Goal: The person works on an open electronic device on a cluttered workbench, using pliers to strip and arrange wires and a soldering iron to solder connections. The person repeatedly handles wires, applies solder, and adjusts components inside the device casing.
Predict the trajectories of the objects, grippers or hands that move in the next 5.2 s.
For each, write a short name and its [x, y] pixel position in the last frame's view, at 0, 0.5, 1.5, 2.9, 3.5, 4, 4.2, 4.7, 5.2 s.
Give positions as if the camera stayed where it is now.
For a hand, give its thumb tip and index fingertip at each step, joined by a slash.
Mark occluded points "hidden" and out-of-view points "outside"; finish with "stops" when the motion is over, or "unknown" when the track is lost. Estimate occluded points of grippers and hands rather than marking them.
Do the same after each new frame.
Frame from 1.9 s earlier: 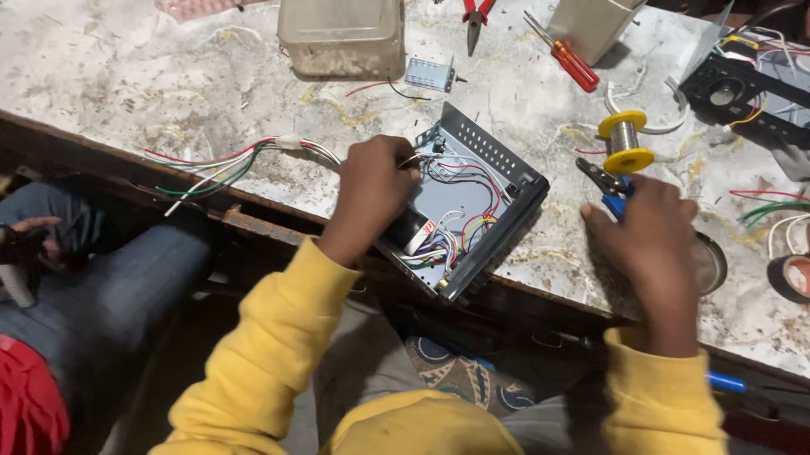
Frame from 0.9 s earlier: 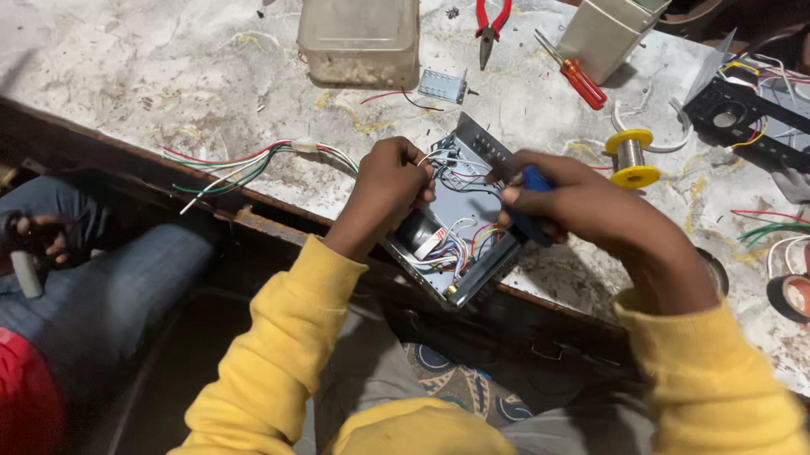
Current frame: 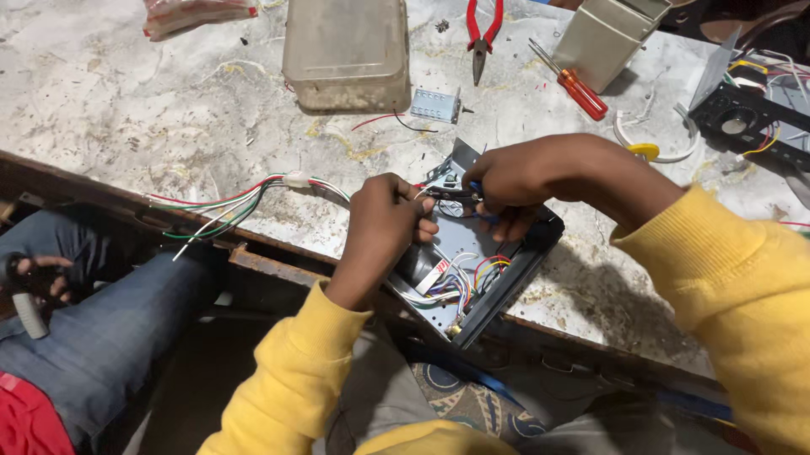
blue-handled wire stripper: [473, 195] [472, 192] [452, 203] [457, 201] [468, 173] [465, 186] [455, 193] [473, 202] [538, 171]
thin white wire: [424, 188] [421, 191] [419, 190] [417, 185] [416, 185] [420, 169] [431, 182] [444, 193] [448, 193]
left hand: [430, 198]/[422, 203] [428, 198]/[420, 204] [421, 200]/[419, 204] [429, 200]/[416, 194] [404, 176]/[406, 187] [411, 178]/[417, 177] [427, 187]/[433, 185] [442, 195]/[446, 190] [438, 195]/[447, 188]
right hand: [483, 209]/[473, 205] [495, 205]/[477, 208] [474, 228]/[467, 204] [472, 214]/[467, 219] [491, 184]/[487, 188] [485, 235]/[468, 164] [488, 237]/[459, 165] [479, 213]/[489, 189] [523, 156]/[531, 142]

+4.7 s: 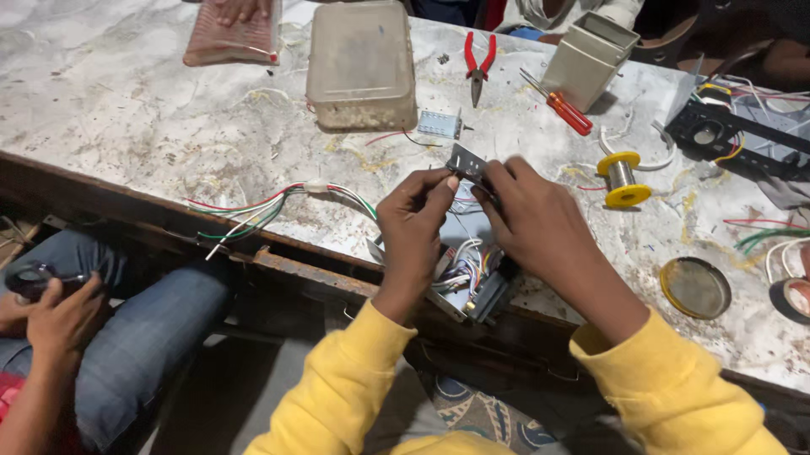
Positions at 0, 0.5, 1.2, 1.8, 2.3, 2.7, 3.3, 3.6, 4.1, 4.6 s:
blue-handled wire stripper: [481, 185] [535, 156] [528, 155] [499, 186] [502, 202] [505, 217] [531, 164] [536, 179] stops
thin white wire: [456, 181] [460, 178] [467, 174] [476, 183] [482, 190] [484, 203] [419, 190] [416, 188] [415, 195] [419, 195]
left hand: [454, 182]/[457, 179] [452, 179]/[458, 175] [458, 184]/[464, 177] [466, 193]/[470, 184] [476, 195]/[466, 206] [477, 203]/[449, 226] [403, 187]/[402, 189] [398, 192]/[397, 190] [403, 196]/[402, 200] [413, 189]/[407, 191]
right hand: [485, 200]/[493, 179] [521, 148]/[527, 138] [545, 195]/[529, 145] [517, 225]/[500, 171] [509, 224]/[509, 195] [500, 230]/[511, 175] [514, 162]/[535, 145] [438, 185]/[433, 171] [427, 200]/[424, 184] [442, 208]/[427, 183]

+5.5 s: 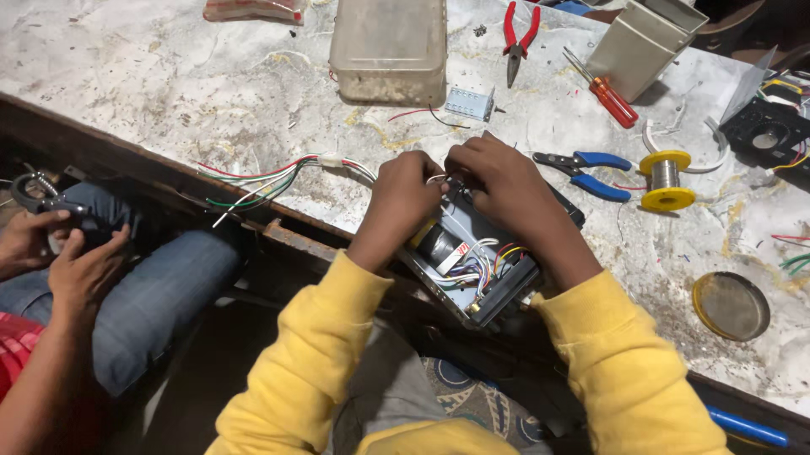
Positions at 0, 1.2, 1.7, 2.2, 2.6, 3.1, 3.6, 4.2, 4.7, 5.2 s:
thin white wire: [439, 178] [448, 180] [443, 184] [447, 176] [445, 160] [440, 159] [446, 163] [439, 157] [441, 161] [443, 163]
left hand: [446, 185]/[432, 177] [450, 181]/[435, 179] [441, 184]/[432, 182] [438, 182]/[432, 178] [435, 151]/[433, 143] [429, 147]/[420, 145] [434, 162]/[438, 156] [432, 155]/[428, 153] [431, 149]/[425, 151] [438, 155]/[431, 152]
right hand: [477, 189]/[456, 166] [452, 185]/[454, 171] [451, 181]/[454, 176] [452, 169]/[455, 171] [456, 162]/[457, 144] [447, 165]/[449, 151] [454, 174]/[461, 151] [439, 160]/[447, 153] [451, 172]/[452, 160] [456, 185]/[456, 167]

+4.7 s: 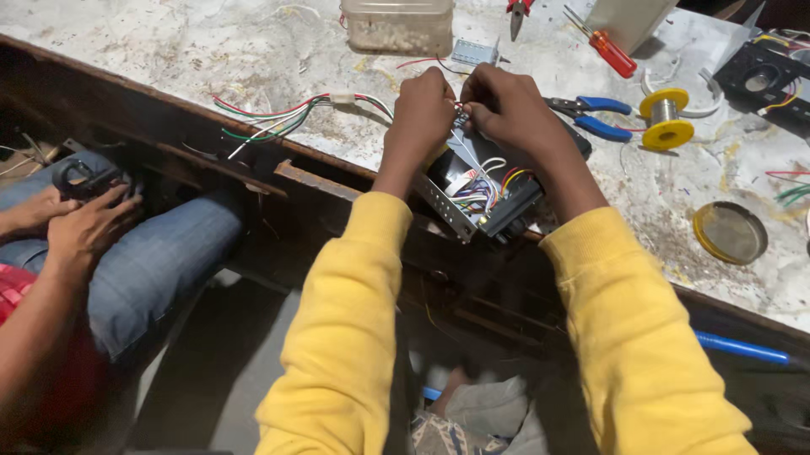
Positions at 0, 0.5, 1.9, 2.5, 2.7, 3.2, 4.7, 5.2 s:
thin white wire: [458, 104] [460, 107] [457, 109] [464, 112] [465, 113] [490, 123] [642, 149] [633, 148]
left hand: [448, 96]/[442, 98] [455, 100]/[448, 97] [456, 108]/[446, 96] [453, 105]/[452, 98] [455, 108]/[452, 101] [475, 118]/[478, 108] [626, 136]/[635, 128] [619, 138]/[626, 133]
right hand: [470, 108]/[471, 98] [471, 127]/[472, 110] [474, 113]/[465, 98] [471, 121]/[474, 102] [473, 121]/[473, 106] [502, 129]/[508, 112] [647, 140]/[649, 143] [643, 151]/[653, 138]

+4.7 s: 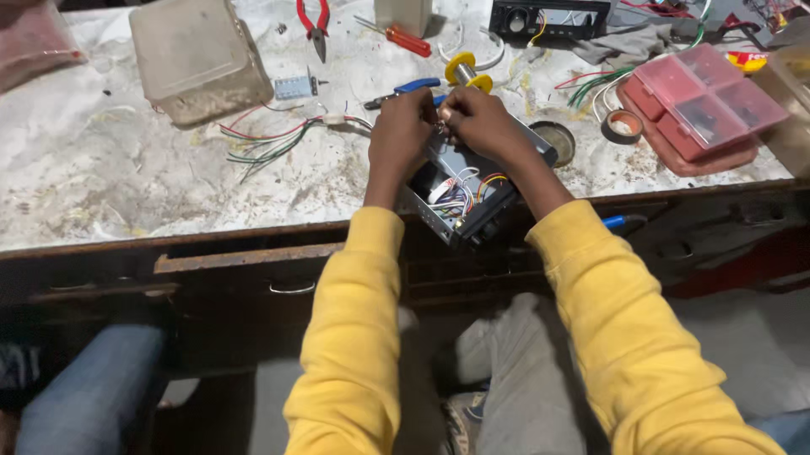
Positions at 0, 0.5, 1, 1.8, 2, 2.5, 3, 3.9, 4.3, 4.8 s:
thin metal flux applicator strip: hidden hidden hidden hidden [561, 161] [563, 145] [567, 137] [462, 102] [455, 108] [454, 106]
right hand: [441, 110]/[445, 111] [441, 120]/[443, 107] [439, 117]/[436, 104] [552, 171]/[558, 159] [551, 167]/[556, 153] [558, 155]/[566, 136] [553, 149]/[555, 128] [464, 123]/[451, 109] [460, 125]/[445, 117] [461, 122]/[445, 116]

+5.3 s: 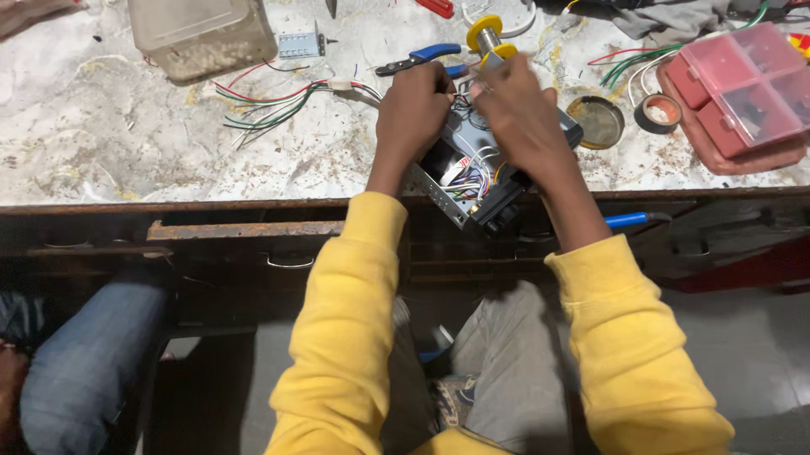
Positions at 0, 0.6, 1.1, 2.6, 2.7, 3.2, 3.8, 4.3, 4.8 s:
yellow solder spool: [491, 43] [503, 48] [513, 52] [411, 47] [411, 47] [420, 49] [439, 68] [432, 69] [430, 69]
blue soldering iron: [623, 221] [587, 228] [665, 215] [582, 20] [580, 22] [553, 34] [562, 56] [588, 124] [568, 122]
left hand: [449, 92]/[444, 90] [523, 24]/[489, 0] [518, 49]/[489, 31] [428, 48]/[431, 30] [429, 49]/[432, 33] [430, 58]/[386, 52] [438, 86]/[430, 73] [431, 94]/[434, 83] [432, 90]/[437, 82]
right hand: [481, 90]/[479, 75] [620, 228]/[622, 238] [682, 202]/[695, 203] [502, 64]/[518, 42] [504, 66]/[519, 46] [494, 75]/[499, 63] [564, 61]/[572, 40] [652, 108]/[651, 102] [609, 95]/[606, 99]

